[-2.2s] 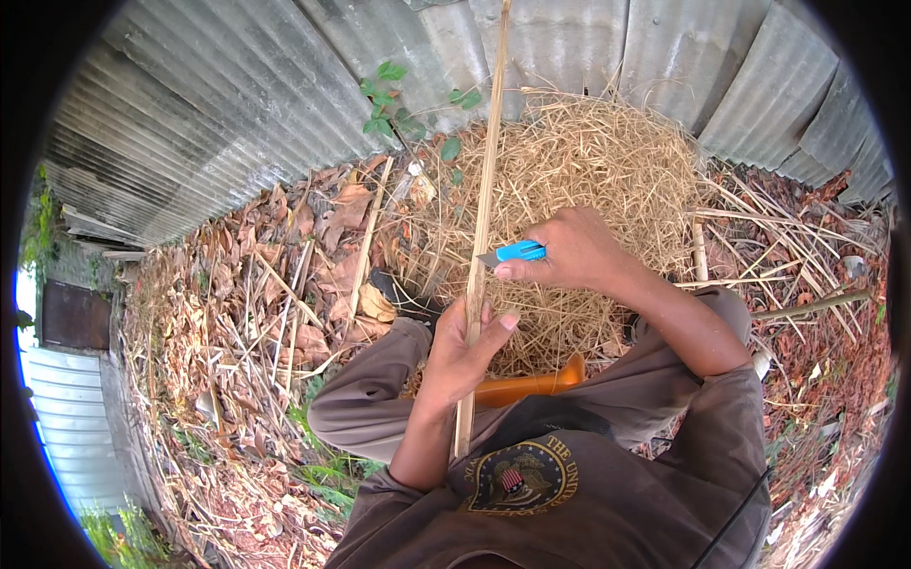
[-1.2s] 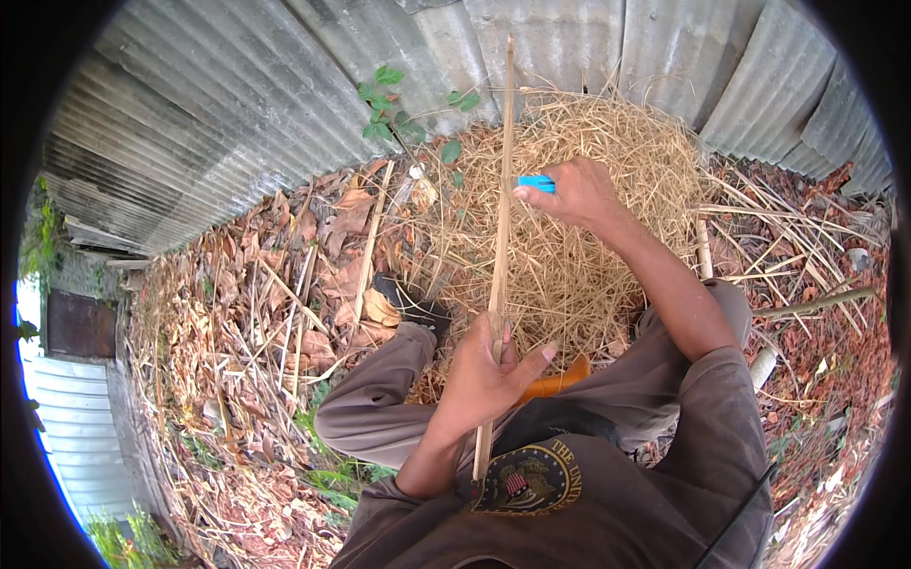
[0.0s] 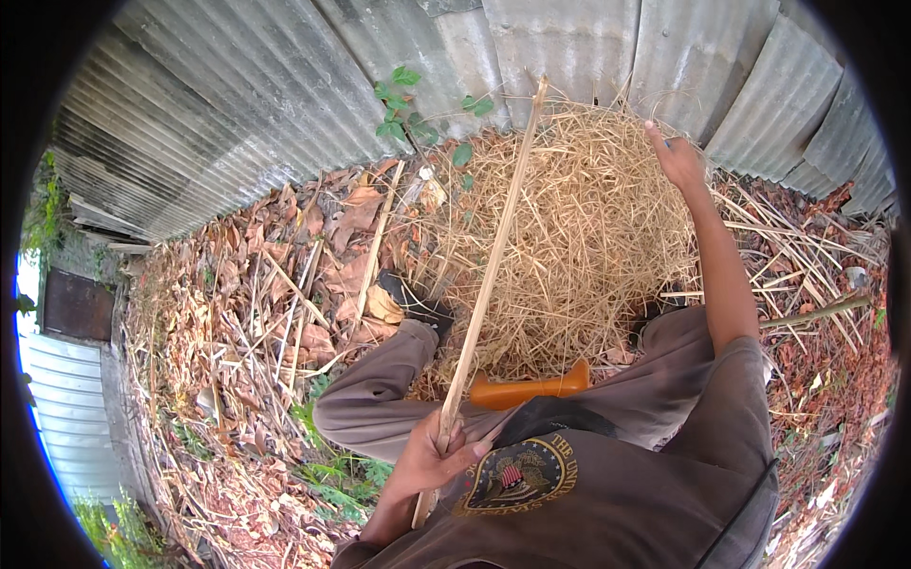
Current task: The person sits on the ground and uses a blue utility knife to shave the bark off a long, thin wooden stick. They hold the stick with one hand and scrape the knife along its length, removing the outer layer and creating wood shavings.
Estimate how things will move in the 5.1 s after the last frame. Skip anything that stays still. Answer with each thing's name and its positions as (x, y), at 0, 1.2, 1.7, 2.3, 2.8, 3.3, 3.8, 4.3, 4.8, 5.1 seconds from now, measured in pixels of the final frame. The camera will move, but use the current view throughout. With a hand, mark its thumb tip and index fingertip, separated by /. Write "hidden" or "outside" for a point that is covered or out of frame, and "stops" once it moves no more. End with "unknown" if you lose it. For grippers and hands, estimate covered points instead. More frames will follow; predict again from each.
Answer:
long thin wooden stick: (485, 292) (526, 278) (587, 325) (510, 248) (507, 252) (506, 264) (544, 311) (477, 280) (494, 246) (502, 250)
blue utility knife: (663, 141) (570, 184) (555, 221) (534, 270) (526, 278) (531, 250) (613, 143) (548, 241) (529, 280) (530, 272)
left hand: (489, 447)/(462, 441) (547, 418)/(513, 396) (504, 499)/(476, 483) (511, 326)/(515, 325) (506, 341)/(501, 333) (510, 355)/(502, 352) (502, 444)/(494, 435) (466, 371)/(479, 379) (494, 318)/(509, 324) (503, 322)/(513, 334)
right hand: (650, 127)/(670, 162) (549, 204)/(591, 206) (670, 119)/(681, 157) (520, 286)/(565, 273) (508, 304)/(556, 279) (523, 252)/(567, 234) (605, 135)/(638, 163) (529, 250)/(573, 255) (510, 306)/(559, 283) (510, 290)/(558, 273)

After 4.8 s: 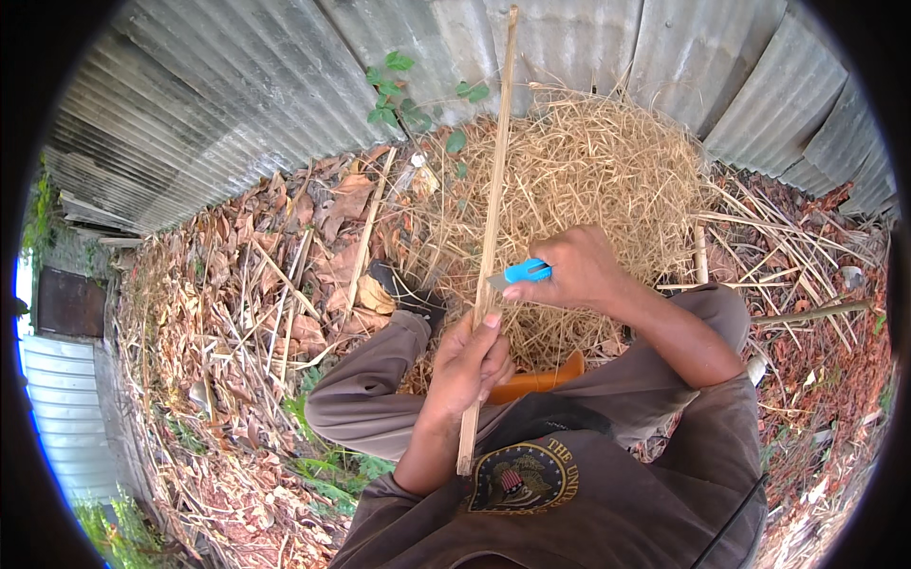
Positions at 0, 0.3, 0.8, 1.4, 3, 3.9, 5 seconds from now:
long thin wooden stick: (491, 236) (500, 241) (503, 255) (532, 290) (539, 246) (570, 186) (533, 252)
blue utility knife: (527, 272) (528, 264) (531, 252) (609, 125) (600, 122) (588, 210) (583, 168)
left hand: (491, 313)/(506, 318) (499, 316)/(510, 329) (501, 336)/(505, 354) (499, 418)/(500, 432) (499, 400)/(500, 417) (588, 273)/(574, 281) (541, 426)/(513, 399)
right hand: (507, 300)/(557, 276) (507, 283)/(556, 265) (508, 280)/(553, 259) (593, 129)/(621, 153) (581, 124)/(616, 139) (570, 230)/(606, 224) (571, 166)/(606, 175)

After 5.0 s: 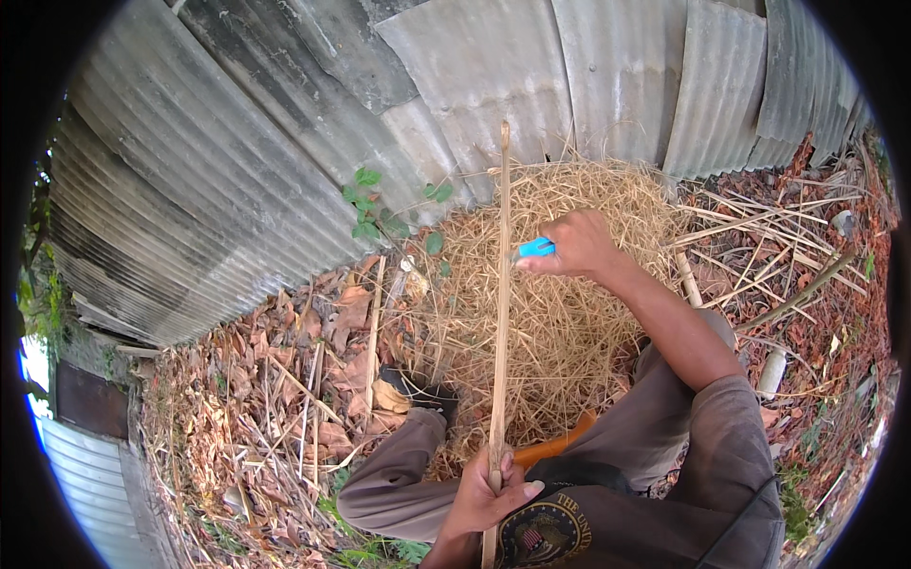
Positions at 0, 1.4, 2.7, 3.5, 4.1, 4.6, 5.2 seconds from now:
long thin wooden stick: (501, 341) (498, 324) (523, 344) (488, 301) (520, 345) (502, 303) (458, 313)
blue utility knife: (537, 249) (527, 235) (573, 159) (523, 328) (566, 181) (562, 287) (489, 341)
left hand: (539, 489)/(508, 471) (534, 451)/(504, 443) (528, 516)/(507, 496) (526, 409)/(501, 411) (535, 475)/(510, 470) (529, 429)/(506, 430) (507, 424)/(483, 428)
right hand: (523, 252)/(562, 246) (505, 254)/(547, 254) (565, 151)/(600, 174) (512, 359)/(551, 329) (533, 184)/(574, 212) (541, 307)/(578, 297) (483, 374)/(522, 338)

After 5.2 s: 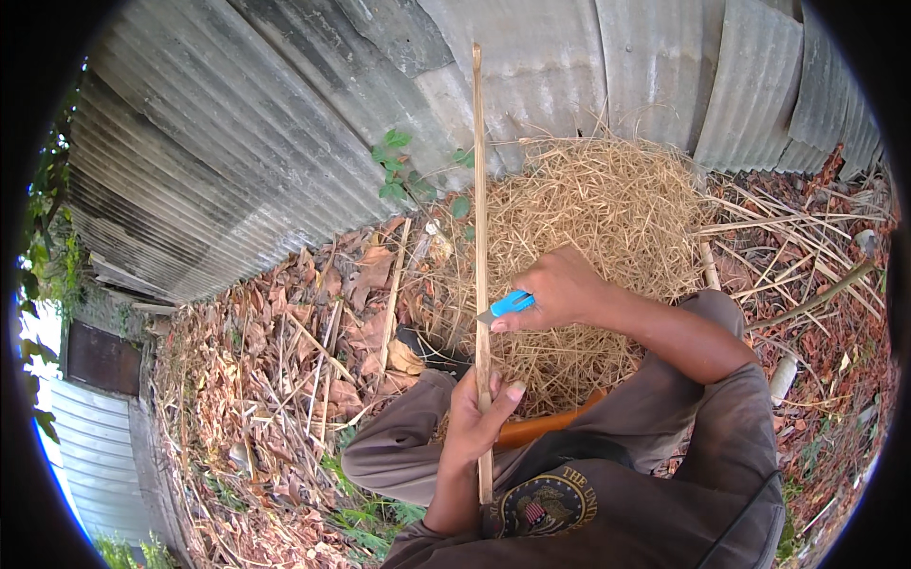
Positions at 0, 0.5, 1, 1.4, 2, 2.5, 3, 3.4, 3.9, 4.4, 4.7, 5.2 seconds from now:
long thin wooden stick: (483, 273) (579, 318) (518, 257) (503, 256) (521, 254) (537, 287) (558, 328) (508, 298) (534, 234) (557, 267) (504, 259) (596, 293)
blue utility knife: (511, 304) (627, 163) (542, 270) (524, 296) (550, 282) (587, 158) (651, 149) (681, 155) (561, 252) (595, 196) (525, 280) (654, 170)
left hand: (522, 388)/(497, 391) (578, 459)/(547, 443) (526, 389)/(520, 393) (493, 356)/(503, 340) (511, 372)/(500, 352) (509, 436)/(496, 411) (497, 456)/(495, 437) (483, 428)/(482, 417) (527, 341)/(519, 327) (533, 398)/(522, 379) (504, 374)/(493, 358) (546, 439)/(538, 419)
right hand: (502, 335)/(543, 305) (594, 165)/(631, 196) (524, 292)/(574, 279) (514, 314)/(562, 290) (537, 309)/(584, 280) (565, 160)/(605, 176) (635, 145)/(670, 167) (658, 143)/(681, 180) (542, 278)/(591, 264) (574, 210)/(618, 223) (513, 310)/(557, 274) (640, 162)/(670, 181)

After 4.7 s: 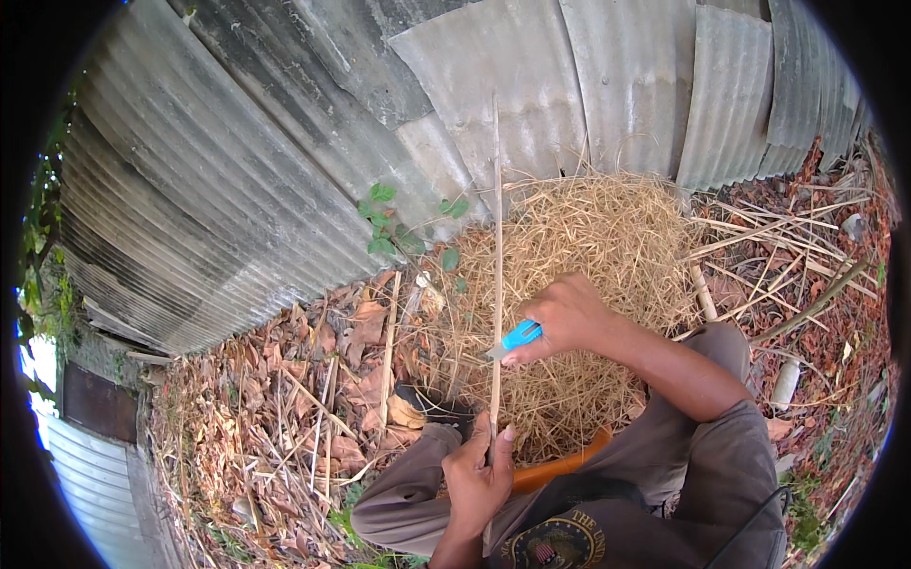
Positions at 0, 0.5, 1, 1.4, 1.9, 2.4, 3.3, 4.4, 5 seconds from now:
long thin wooden stick: (498, 316) (593, 339) (477, 340) (523, 280) (510, 355) (509, 304) (541, 371) (538, 331) (503, 356)
blue utility knife: (521, 336) (641, 205) (610, 204) (553, 269) (685, 168) (531, 314) (603, 172) (573, 227) (549, 245)
left hand: (507, 430)/(495, 415) (555, 487)/(545, 468) (487, 446)/(488, 432) (523, 384)/(519, 367) (492, 486)/(500, 479) (500, 404)/(513, 395) (505, 510)/(509, 497) (526, 466)/(524, 448) (492, 468)/(512, 459)
right hand: (511, 367)/(552, 326) (626, 200)/(658, 214) (583, 201)/(624, 232) (535, 299)/(581, 280) (663, 146)/(683, 189) (516, 342)/(568, 316) (578, 162)/(610, 196) (554, 235)/(599, 249) (526, 258)/(576, 268)

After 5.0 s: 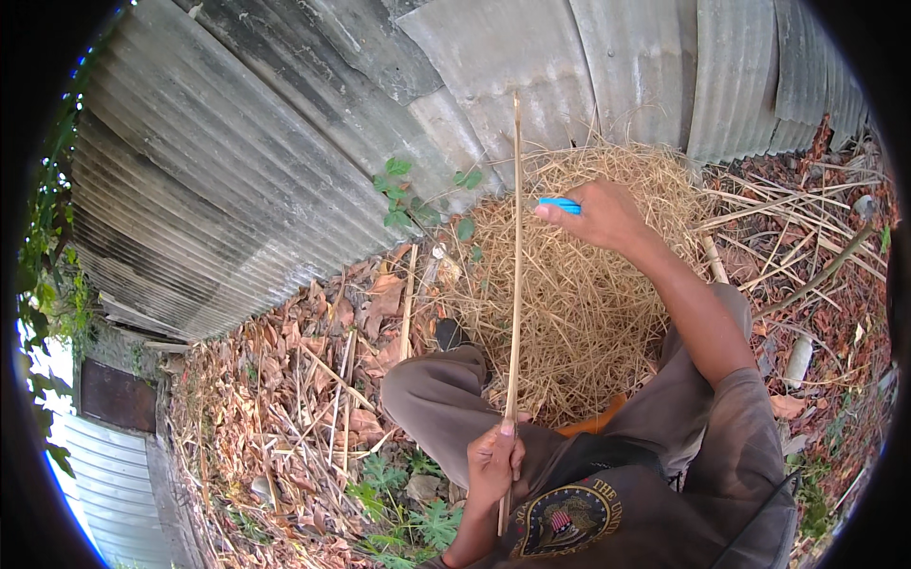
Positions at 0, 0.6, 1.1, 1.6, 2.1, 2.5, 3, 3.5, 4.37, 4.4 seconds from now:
long thin wooden stick: (517, 313) (529, 270) (524, 318) (516, 293) (545, 325) (550, 334) (499, 347) (518, 294) (547, 334) (557, 337)
blue utility knife: (559, 205) (552, 286) (550, 198) (537, 313) (568, 208) (580, 212) (638, 169) (544, 284) (578, 206) (592, 186)
left hand: (506, 425)/(526, 418) (528, 377)/(533, 364) (518, 418)/(519, 401) (520, 390)/(530, 381) (532, 432)/(535, 419) (530, 446)/(527, 431) (487, 456)/(507, 453) (521, 387)/(534, 381) (528, 461)/(531, 446) (529, 467)/(532, 454)
right hand: (537, 215)/(587, 228) (541, 315)/(585, 283) (532, 224)/(575, 232) (525, 327)/(578, 309) (549, 222)/(596, 238) (557, 225)/(604, 241) (612, 162)/(642, 196) (532, 300)/(581, 285) (559, 216)/(604, 222) (571, 198)/(613, 210)

